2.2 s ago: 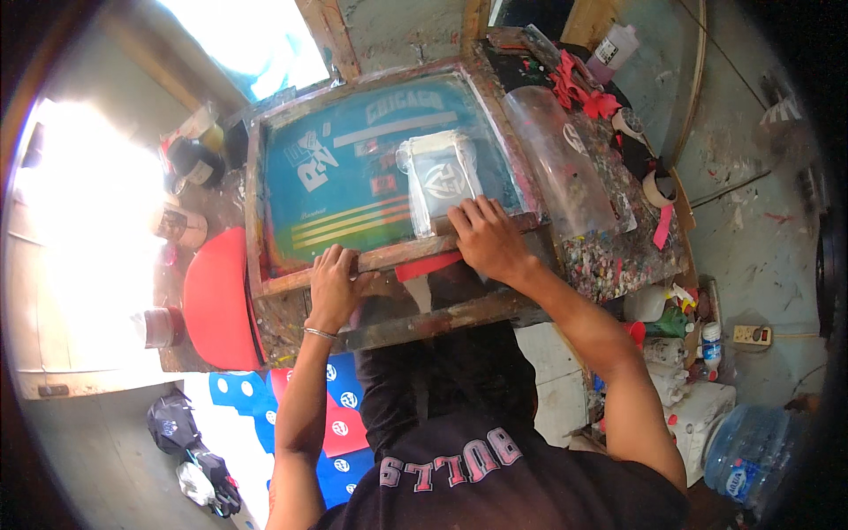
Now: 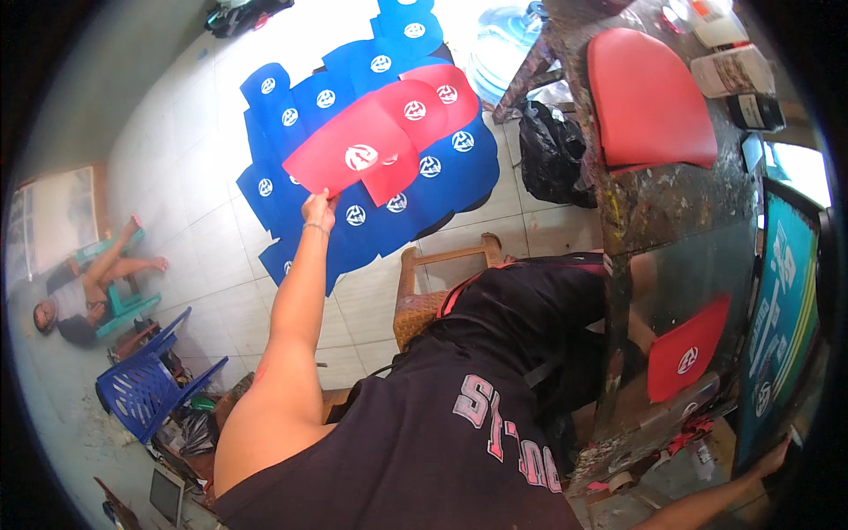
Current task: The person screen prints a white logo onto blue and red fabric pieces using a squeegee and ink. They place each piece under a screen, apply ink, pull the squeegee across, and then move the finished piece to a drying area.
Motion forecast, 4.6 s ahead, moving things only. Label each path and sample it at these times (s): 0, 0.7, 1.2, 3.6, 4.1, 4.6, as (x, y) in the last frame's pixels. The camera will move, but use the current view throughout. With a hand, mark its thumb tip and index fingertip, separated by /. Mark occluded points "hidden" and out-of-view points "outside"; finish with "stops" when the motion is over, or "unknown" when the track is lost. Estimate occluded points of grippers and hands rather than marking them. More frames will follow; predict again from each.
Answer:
wooden screen printing frame with teal mesh: (779, 325) (776, 326) (775, 298) hidden hidden (779, 346)
clear plastic sheet with logo: (652, 387) (652, 387) (652, 387) (646, 332) (650, 334) (663, 408)
red fabric piece with white logo: (347, 151) (330, 152) stops
red fabric piece with white logo: (686, 351) (686, 351) (686, 351) (678, 347) (679, 346) (696, 367)
left hand: (324, 185)/(325, 181) (370, 208)/(376, 218) (657, 309)/(673, 294) (641, 313)/(681, 296) (643, 313)/(682, 297) (684, 428)/(703, 404)

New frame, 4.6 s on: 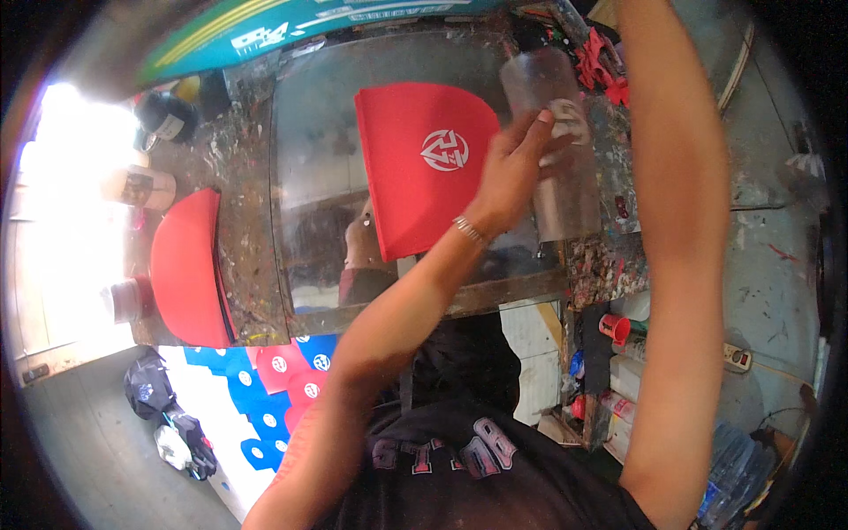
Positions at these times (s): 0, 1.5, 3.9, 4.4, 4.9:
wooden screen printing frame with teal mesh: (311, 24) (368, 138) hidden outside outside
clear plastic sheet with logo: (554, 143) (589, 139) hidden hidden hidden
red fabric piece with white logo: (427, 162) (427, 162) (310, 407) (318, 474) (334, 457)
left hand: (544, 153)/(510, 108) (371, 255)/(349, 239) (318, 452)/(316, 450) (339, 480)/(342, 478) (334, 439)/(342, 439)
right hand: outside (450, 103)/(438, 89) unknown

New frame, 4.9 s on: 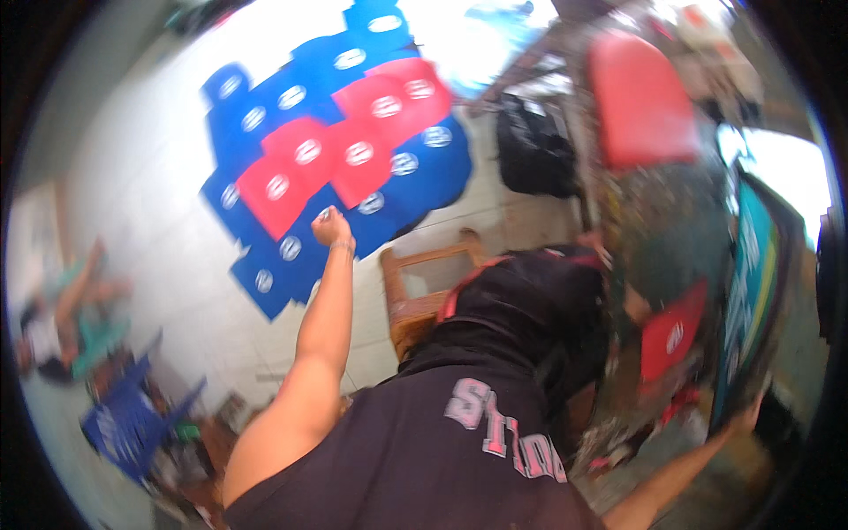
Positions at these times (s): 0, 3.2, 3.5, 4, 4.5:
wooden screen printing frame with teal mesh: (753, 302) hidden (740, 352) (697, 308) (694, 303)
small wooden squeegee: hidden hidden (727, 386) (671, 347) (692, 336)
clear plastic sheet with logo: hidden (668, 402) (665, 415) (661, 435) (661, 435)
left hand: (334, 201)/(333, 208) (684, 411)/(686, 397) (726, 332)/(740, 319) (644, 308)/(659, 299) (643, 307)/(659, 297)

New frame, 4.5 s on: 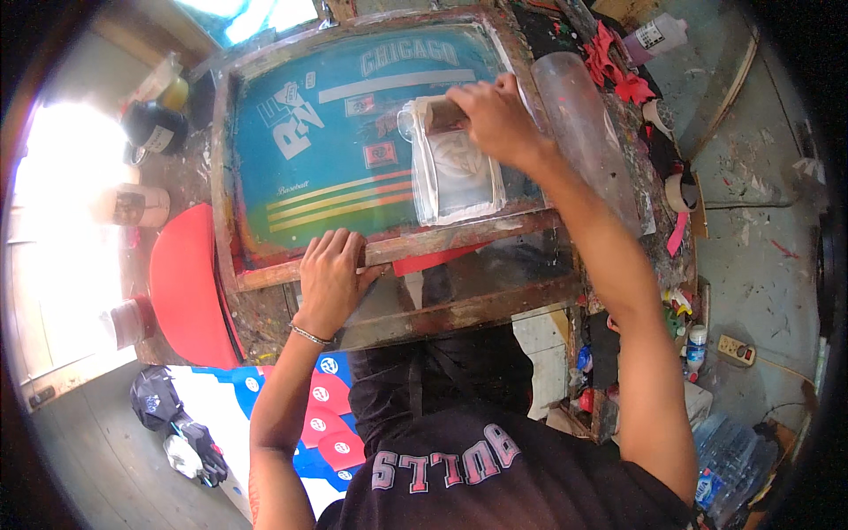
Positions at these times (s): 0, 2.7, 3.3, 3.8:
wooden screen printing frame with teal mesh: (378, 146) outside outside (329, 19)
red fabric piece with white logo: (435, 258) (330, 492) (337, 497) hidden
left hand: (378, 268)/(360, 248) (353, 473)/(363, 473) (356, 448)/(362, 447) (469, 281)/(455, 234)

